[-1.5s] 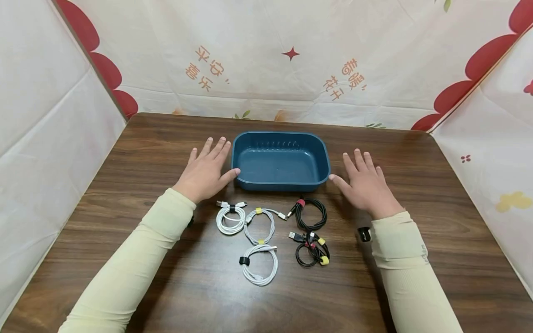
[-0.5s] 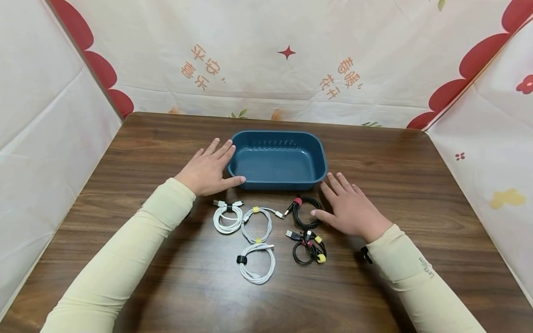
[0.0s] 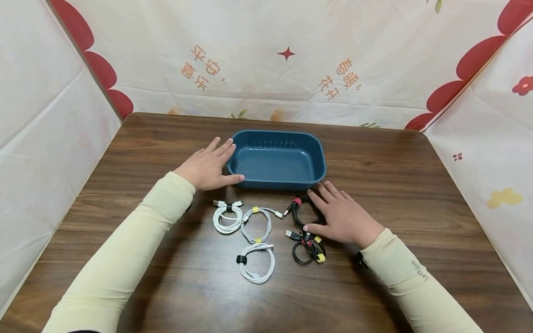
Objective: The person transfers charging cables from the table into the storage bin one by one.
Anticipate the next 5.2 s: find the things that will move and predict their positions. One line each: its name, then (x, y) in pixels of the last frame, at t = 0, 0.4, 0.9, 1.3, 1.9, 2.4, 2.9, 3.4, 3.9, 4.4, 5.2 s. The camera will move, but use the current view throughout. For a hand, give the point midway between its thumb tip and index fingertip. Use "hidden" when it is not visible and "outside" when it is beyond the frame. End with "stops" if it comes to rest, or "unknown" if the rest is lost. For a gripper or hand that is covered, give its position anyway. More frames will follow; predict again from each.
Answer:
black coiled cable with red strap: (306, 213) (306, 213) (305, 213) (306, 214) (313, 215) (318, 218) (324, 210) (329, 198) (331, 184) (319, 175) (300, 160)
right hand: (314, 209) (312, 211) (311, 211) (312, 211) (318, 215) (323, 218) (329, 209) (335, 198) (338, 185) (326, 174) (308, 160)

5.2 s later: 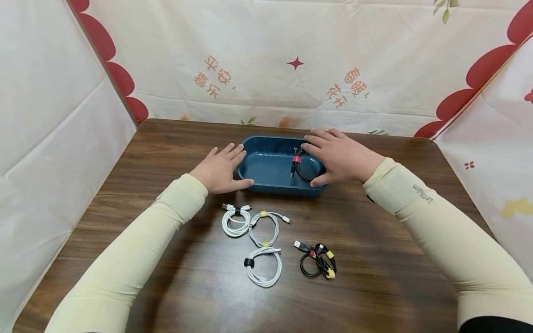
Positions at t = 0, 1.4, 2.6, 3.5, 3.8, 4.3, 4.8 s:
black coiled cable with red strap: (308, 166) (277, 159) (259, 161) (261, 163) stops
right hand: (315, 165) (284, 158) (267, 159) stops

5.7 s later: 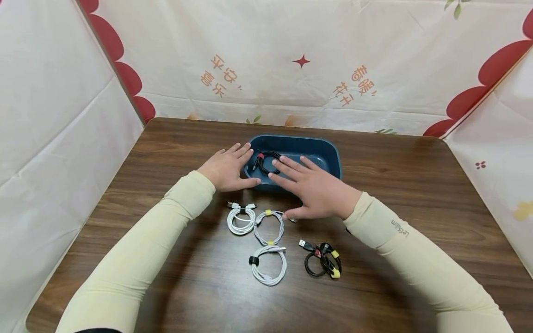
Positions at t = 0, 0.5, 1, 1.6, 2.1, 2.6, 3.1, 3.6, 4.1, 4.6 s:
white coiled cable with black strap: (268, 265) (268, 265) (268, 265) (268, 265) (269, 267) (270, 268) (273, 260) (279, 247) (285, 233) (283, 213)

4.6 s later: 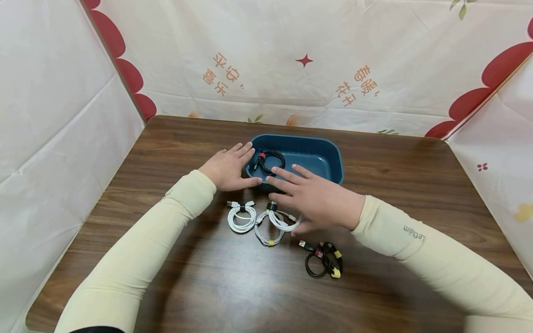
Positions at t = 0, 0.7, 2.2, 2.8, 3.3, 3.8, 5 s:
white coiled cable with black strap: (285, 213) (295, 178) (296, 152) (293, 157) (294, 162) stops
right hand: (289, 216) (298, 181) (301, 152) (297, 157) (299, 161) (298, 161) (304, 162)

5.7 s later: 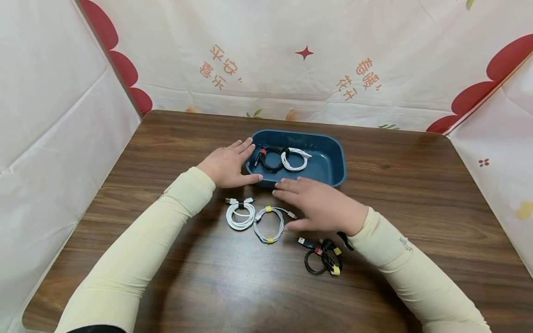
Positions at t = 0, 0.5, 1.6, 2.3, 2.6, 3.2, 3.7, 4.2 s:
white coiled cable with yellow straps: (269, 225) (269, 225) (269, 226) (272, 227) (277, 220) (289, 205) (299, 186) (298, 165)
right hand: (288, 210) (279, 224) stops

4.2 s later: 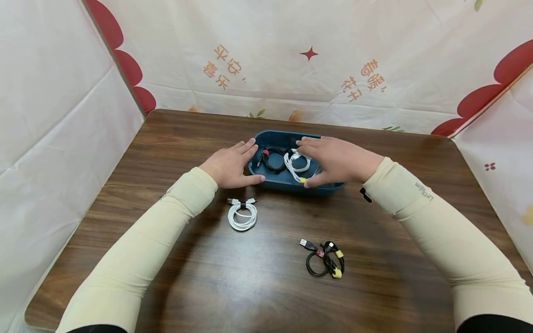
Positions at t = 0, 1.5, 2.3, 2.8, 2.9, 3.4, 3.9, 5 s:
white coiled cable with yellow straps: (301, 166) (273, 168) stops
right hand: (309, 168) (279, 168) (274, 169) (282, 164) (288, 162) (323, 157) (346, 164) unknown

